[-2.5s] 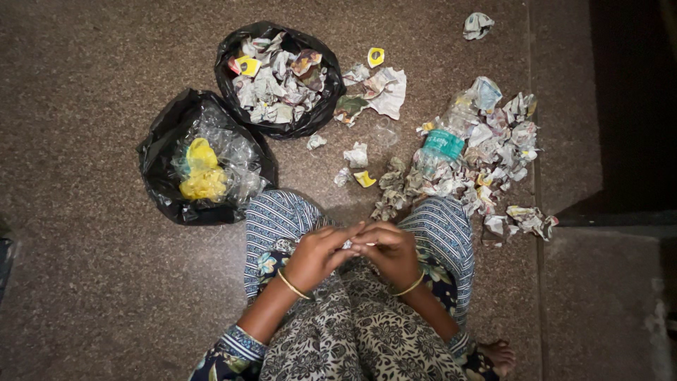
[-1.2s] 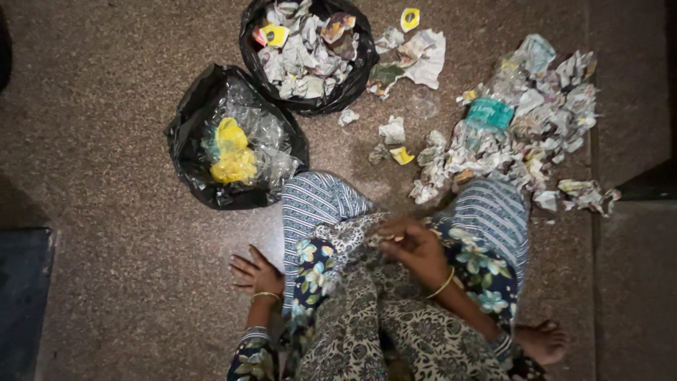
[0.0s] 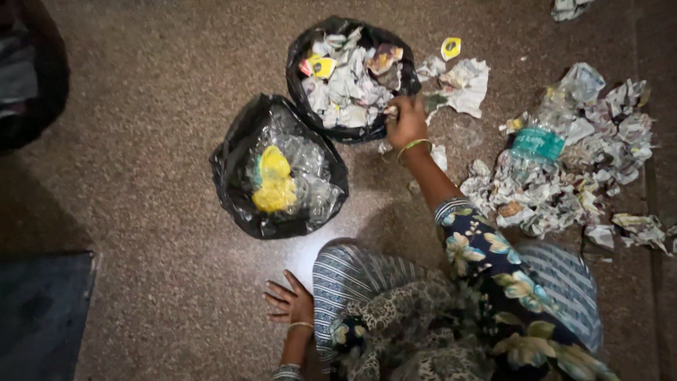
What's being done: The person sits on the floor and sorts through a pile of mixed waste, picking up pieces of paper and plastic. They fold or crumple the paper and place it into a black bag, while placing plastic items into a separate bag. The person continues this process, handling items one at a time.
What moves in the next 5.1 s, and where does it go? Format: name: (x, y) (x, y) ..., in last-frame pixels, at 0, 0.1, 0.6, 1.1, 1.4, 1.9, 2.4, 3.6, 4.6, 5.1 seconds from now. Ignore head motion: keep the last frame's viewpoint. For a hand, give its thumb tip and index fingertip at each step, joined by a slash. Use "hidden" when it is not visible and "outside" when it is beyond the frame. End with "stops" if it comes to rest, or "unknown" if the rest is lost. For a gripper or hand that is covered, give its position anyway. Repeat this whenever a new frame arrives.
black bag of paper waste: (352, 78) (352, 78) (353, 71) (366, 78) (392, 77) (380, 83) (384, 98) stops
black bag of plastic waste: (278, 167) (278, 167) (278, 167) (279, 160) (293, 166) (289, 187) (279, 187) (295, 180) stops
newspaper scrap with black dot pattern: (385, 147) (385, 147) (385, 147) (385, 147) (385, 147) (385, 147) (385, 147) hidden (386, 188) (409, 199)
left hand: (304, 292)/(285, 272) (300, 295)/(284, 270) (310, 263)/(278, 246) (293, 222)/(292, 219) (294, 228)/(291, 228) (314, 266)/(301, 254) (318, 247)/(319, 231) (371, 204)/(364, 187) (383, 215)/(385, 195) (401, 223)/(400, 214)
right hand: (390, 115)/(393, 99) (386, 121)/(389, 97) (383, 125)/(375, 109) (385, 141)/(376, 141) (387, 151)/(378, 152) (385, 172)/(372, 173) (429, 201)/(418, 187) (446, 232)/(442, 210) (449, 236)/(446, 211) (452, 230)/(451, 205)

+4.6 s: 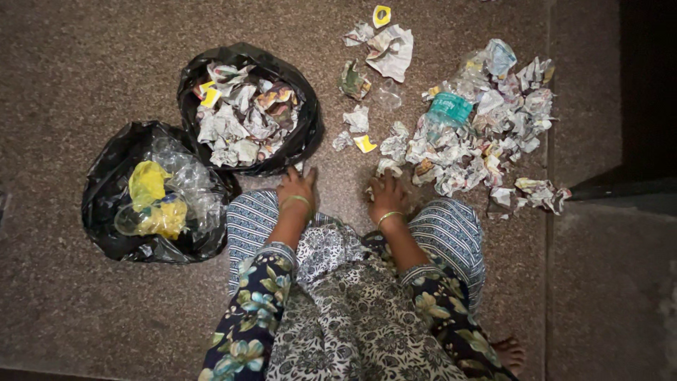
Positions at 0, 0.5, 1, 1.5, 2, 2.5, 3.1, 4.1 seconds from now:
newspaper scrap with black dot pattern: (299, 167) (321, 180) (350, 195) (345, 201) stops
left hand: (307, 188)/(310, 166) (323, 197)/(324, 187) (349, 204)/(340, 192) (345, 208)/(345, 198) (338, 194)/(343, 195) (330, 189)/(337, 191) (328, 191)/(329, 190) (335, 206)/(335, 180)
right hand: (372, 205)/(371, 181) (373, 201)/(374, 177) (357, 207)/(360, 188) (353, 205)/(356, 198) (353, 201)/(355, 192) (354, 202)/(350, 192) (358, 204)/(357, 198) (358, 204)/(366, 194)

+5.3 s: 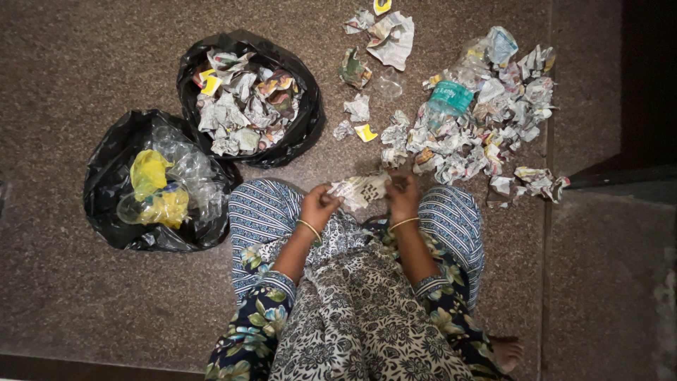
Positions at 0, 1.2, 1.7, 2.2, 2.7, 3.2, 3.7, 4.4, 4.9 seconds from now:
newspaper scrap with black dot pattern: (360, 190) (364, 186) (348, 193) (346, 203) (351, 201) (354, 196) (349, 189) (350, 196) (350, 200)
right hand: (386, 183)/(394, 176) (400, 179)/(409, 174) (377, 186)/(386, 175) (351, 202)/(356, 180) (359, 193)/(364, 184) (371, 186)/(373, 182) (387, 178)/(391, 174) (348, 202)/(355, 180) (357, 200)/(359, 187)

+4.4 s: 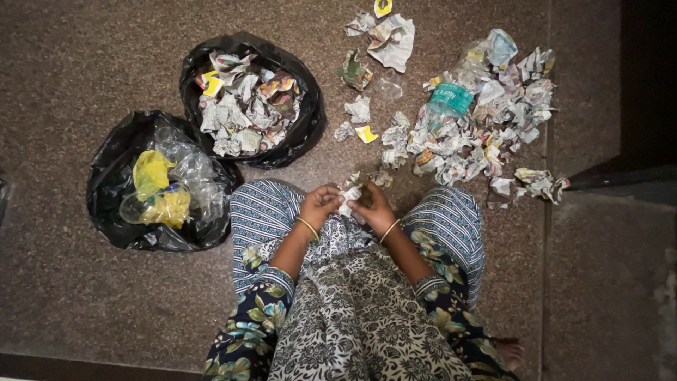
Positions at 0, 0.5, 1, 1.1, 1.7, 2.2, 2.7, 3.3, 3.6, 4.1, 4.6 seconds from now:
left hand: (342, 199)/(342, 194) (342, 199)/(335, 189) (347, 207)/(346, 198) (347, 209)/(345, 200) (347, 210)/(342, 202) (348, 211)/(344, 202) (356, 219)/(360, 199) (352, 207)/(349, 199) (350, 206)/(343, 202) (346, 206)/(343, 200) (343, 205)/(341, 202)
right hand: (348, 204)/(355, 182) (358, 201)/(360, 189) (368, 199)/(371, 187) (371, 201)/(369, 188) (363, 198)/(355, 192) (354, 203)/(357, 188) (361, 204)/(361, 187) (363, 198)/(358, 185) (357, 202)/(357, 189) (352, 203)/(351, 193) (354, 206)/(352, 198)

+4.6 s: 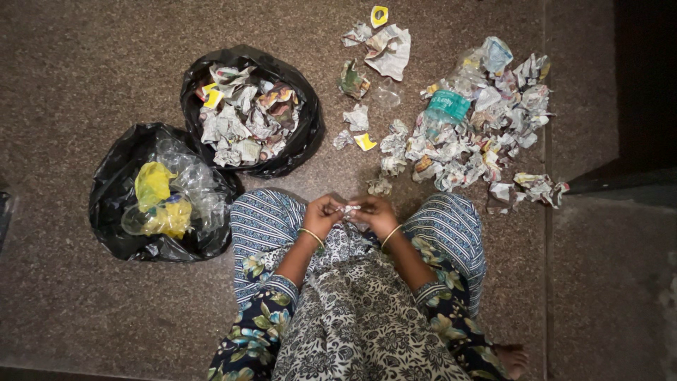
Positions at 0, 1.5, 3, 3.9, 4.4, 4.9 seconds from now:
newspaper scrap with black dot pattern: (349, 211) (348, 208) (346, 200) (250, 152) hidden hidden
left hand: (343, 211)/(341, 208) (344, 208)/(345, 208) (338, 203)/(337, 197) (264, 170)/(259, 150) (283, 177)/(286, 155) (356, 195)/(361, 180)
right hand: (354, 212)/(352, 204) (356, 212)/(355, 202) (356, 207)/(360, 193) (355, 211)/(354, 200) (352, 214)/(353, 204) (377, 196)/(379, 177)

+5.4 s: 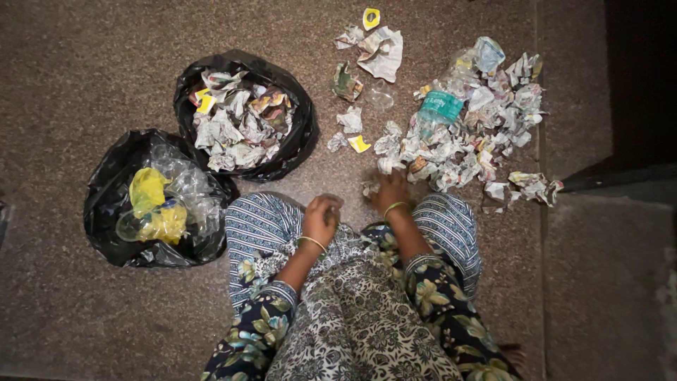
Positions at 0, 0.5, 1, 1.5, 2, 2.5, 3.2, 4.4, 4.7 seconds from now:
newspaper scrap with orange patch: (389, 165) (372, 177) (353, 203) (357, 192) (357, 188) (350, 189) (355, 201) (359, 198) (358, 196)
left hand: (333, 212)/(338, 206) (339, 211)/(339, 197) (345, 209)/(343, 196) (340, 205)/(334, 186) (338, 196)/(332, 198) (327, 190)/(325, 189) (344, 209)/(337, 202) (341, 201)/(340, 191) (340, 200)/(336, 191)
right hand: (371, 196)/(376, 174) (376, 185)/(378, 177) (366, 199)/(370, 193) (370, 200)/(368, 189) (369, 195)/(370, 176) (376, 202)/(385, 188) (352, 218)/(360, 189) (374, 199)/(381, 186) (376, 197)/(383, 185)

